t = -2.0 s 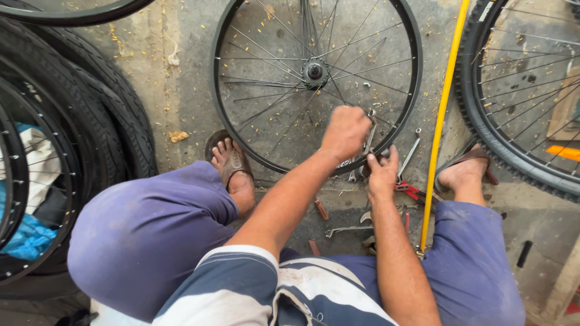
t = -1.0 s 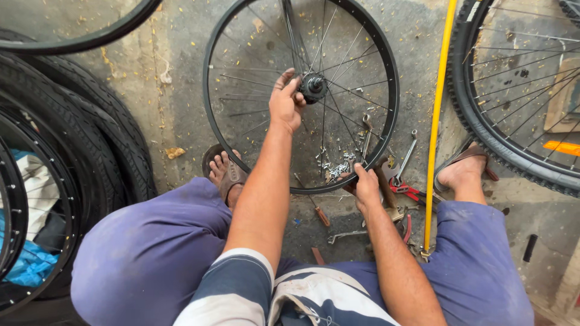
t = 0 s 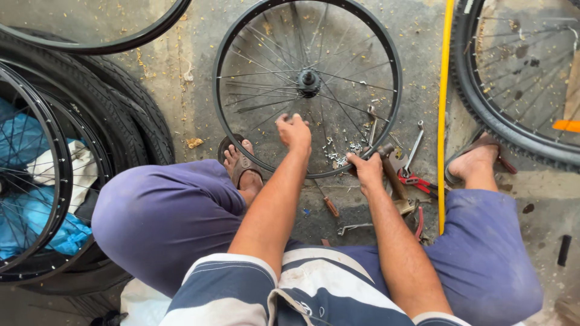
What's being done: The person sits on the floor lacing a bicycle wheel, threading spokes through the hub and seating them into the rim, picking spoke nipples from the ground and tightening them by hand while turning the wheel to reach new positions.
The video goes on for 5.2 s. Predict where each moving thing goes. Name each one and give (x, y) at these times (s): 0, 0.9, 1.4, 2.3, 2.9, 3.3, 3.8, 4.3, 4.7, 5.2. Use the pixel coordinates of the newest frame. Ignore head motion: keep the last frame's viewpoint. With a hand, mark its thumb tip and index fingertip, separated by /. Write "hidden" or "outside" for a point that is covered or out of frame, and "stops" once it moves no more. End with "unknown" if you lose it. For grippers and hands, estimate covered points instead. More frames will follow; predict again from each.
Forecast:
black bicycle wheel without tire: (308, 82) (302, 89) (306, 91) (308, 94) (313, 91) (312, 91) (310, 92) (310, 93) (308, 90) (304, 95)
left hand: (295, 111)/(286, 111) (343, 156)/(343, 159) (356, 155)/(356, 159) (358, 153)/(360, 156) (371, 151)/(371, 153) (369, 149)/(370, 153) (367, 150)/(368, 154) (367, 152)/(368, 155) (360, 151)/(346, 155) (358, 157)/(356, 158)
right hand: (349, 155)/(361, 152) (357, 171)/(357, 161) (345, 174)/(341, 167) (363, 164)/(358, 160) (389, 170)/(393, 167) (383, 168)/(385, 162) (376, 166)/(377, 162) (376, 166)/(377, 162) (374, 164)/(375, 158) (372, 168)/(372, 161)

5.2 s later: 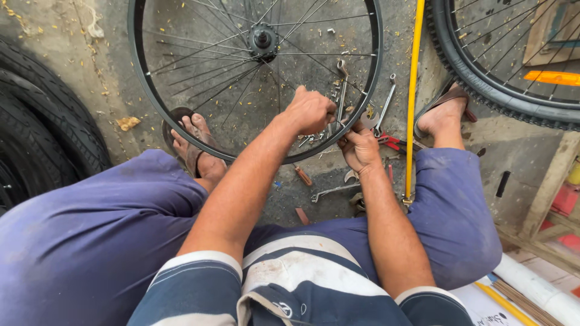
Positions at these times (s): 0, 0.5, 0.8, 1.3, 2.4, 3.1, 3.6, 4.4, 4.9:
left hand: (331, 118)/(329, 119) (342, 121)/(335, 120) (345, 118)/(345, 114) (331, 120)/(334, 119) (325, 121)/(336, 123) stops

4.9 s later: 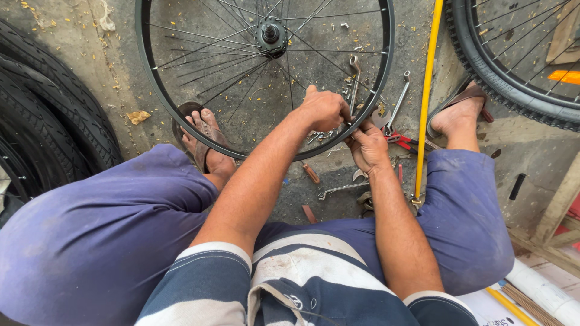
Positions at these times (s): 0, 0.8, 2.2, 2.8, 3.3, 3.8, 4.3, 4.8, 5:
left hand: (336, 121)/(346, 123) (332, 119)/(347, 125) (345, 128)/(349, 119) (347, 116)/(348, 113) (351, 115)/(346, 109) (351, 114)/(346, 114) (349, 118)/(351, 116) (351, 115)/(347, 116) (352, 114)/(350, 114)
right hand: (355, 126)/(353, 119) (354, 126)/(352, 119) (356, 125)/(358, 116) (355, 119)/(355, 112) (353, 121)/(352, 113) (363, 122)/(363, 114) (358, 121)/(356, 116) stops

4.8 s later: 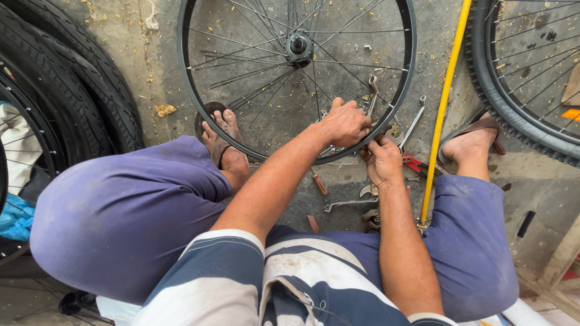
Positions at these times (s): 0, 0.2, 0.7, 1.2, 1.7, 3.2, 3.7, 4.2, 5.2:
left hand: (365, 133)/(361, 133) (366, 131)/(365, 131) (351, 125)/(360, 121) (365, 106)/(368, 93) outside (348, 128)/(353, 130) (349, 129)/(356, 133) (346, 127)/(357, 133) (358, 132)/(350, 131)
right hand: (371, 138)/(370, 133) (372, 140)/(369, 133) (373, 141)/(369, 132) (374, 131)/(366, 122) (371, 132)/(363, 123) (360, 138)/(363, 131) (359, 140)/(362, 135) stops

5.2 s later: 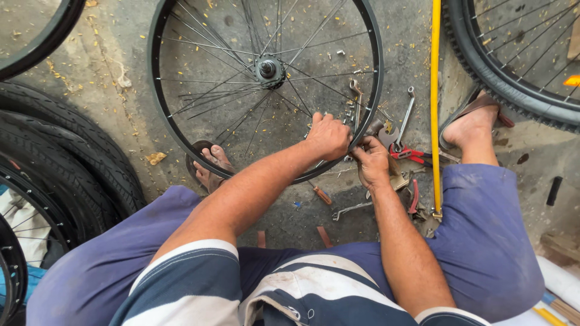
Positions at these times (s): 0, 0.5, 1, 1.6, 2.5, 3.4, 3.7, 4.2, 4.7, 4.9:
left hand: (350, 140)/(343, 139) (349, 138)/(343, 138) (349, 138)/(344, 138) (347, 140)/(344, 138) (319, 110)/(287, 102) (339, 138)/(341, 138) (346, 139)/(347, 139) stops
right hand: (353, 146)/(357, 141) (352, 146)/(356, 139) (351, 148)/(355, 137) (350, 150)/(355, 138) (352, 146)/(351, 139) (377, 158)/(379, 155) (368, 154)/(366, 153) (363, 159)/(365, 152) (353, 154)/(355, 149) (353, 155)/(354, 150)

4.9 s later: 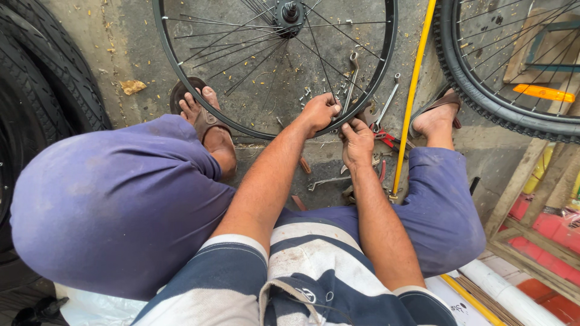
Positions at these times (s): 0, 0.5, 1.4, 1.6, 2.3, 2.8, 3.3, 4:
left hand: (340, 107)/(339, 109) (339, 108)/(338, 110) (339, 109)/(330, 98) (339, 108)/(333, 96) (340, 108)/(330, 96) (334, 108)/(332, 104) (340, 100)/(338, 97) (344, 99)/(341, 99)
right hand: (343, 123)/(344, 118) (340, 120)/(342, 118) (339, 119)/(345, 116) (339, 118)/(344, 115) (337, 118)/(340, 116) (352, 109)/(347, 107) (351, 100)/(344, 99) (356, 97)/(348, 97)

